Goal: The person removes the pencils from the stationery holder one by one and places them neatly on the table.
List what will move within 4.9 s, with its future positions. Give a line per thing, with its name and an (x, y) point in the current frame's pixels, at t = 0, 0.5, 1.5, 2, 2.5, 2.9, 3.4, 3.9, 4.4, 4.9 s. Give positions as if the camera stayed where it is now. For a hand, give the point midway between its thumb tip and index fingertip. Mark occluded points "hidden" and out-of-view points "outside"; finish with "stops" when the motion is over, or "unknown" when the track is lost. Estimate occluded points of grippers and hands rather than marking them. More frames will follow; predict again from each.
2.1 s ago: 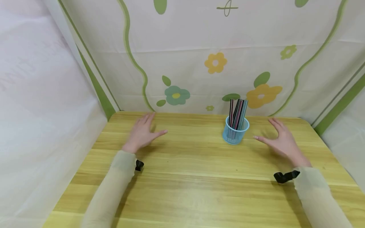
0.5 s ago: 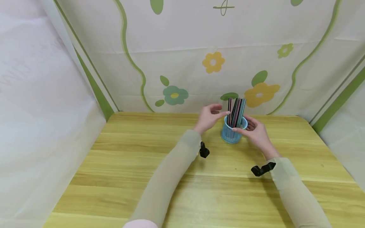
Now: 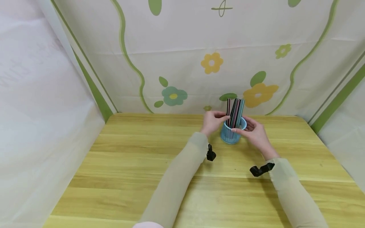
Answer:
black pencil with pale stripes: (228, 117) (228, 117) (220, 101) (211, 103) (209, 118) (210, 126) (212, 134) (213, 138) stops
left hand: (230, 115) (230, 113) (221, 95) (211, 96) (210, 111) (210, 120) (213, 127) (213, 130) stops

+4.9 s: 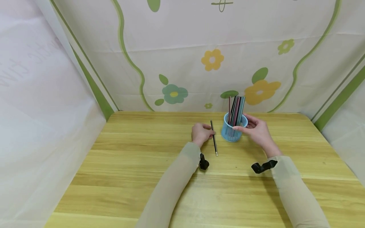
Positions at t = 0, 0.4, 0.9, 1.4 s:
left hand: (214, 131) (214, 131) (214, 130) (219, 117)

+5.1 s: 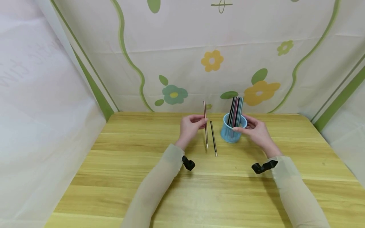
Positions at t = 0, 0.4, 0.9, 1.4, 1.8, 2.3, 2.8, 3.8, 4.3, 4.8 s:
red and black striped pencil: (206, 124) (205, 133) (206, 136) (206, 138) stops
left hand: (207, 118) (205, 127) (207, 130) (207, 133) (207, 133) (207, 133) (207, 133) (207, 131) (208, 122) (220, 113)

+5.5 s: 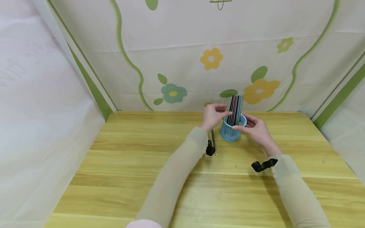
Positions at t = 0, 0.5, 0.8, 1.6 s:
dark pencil with gray stripes: (230, 114) (230, 114) (230, 114) (227, 102)
left hand: (231, 109) (232, 112) (232, 112) (229, 98)

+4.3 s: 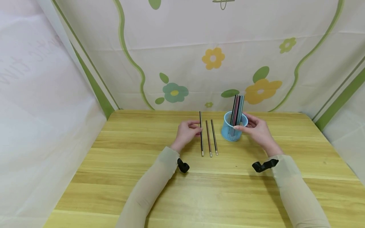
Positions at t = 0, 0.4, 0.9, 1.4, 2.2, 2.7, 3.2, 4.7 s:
left hand: (202, 126) (200, 130) (201, 131) (201, 132) (202, 132) (201, 132) (201, 132) (223, 109)

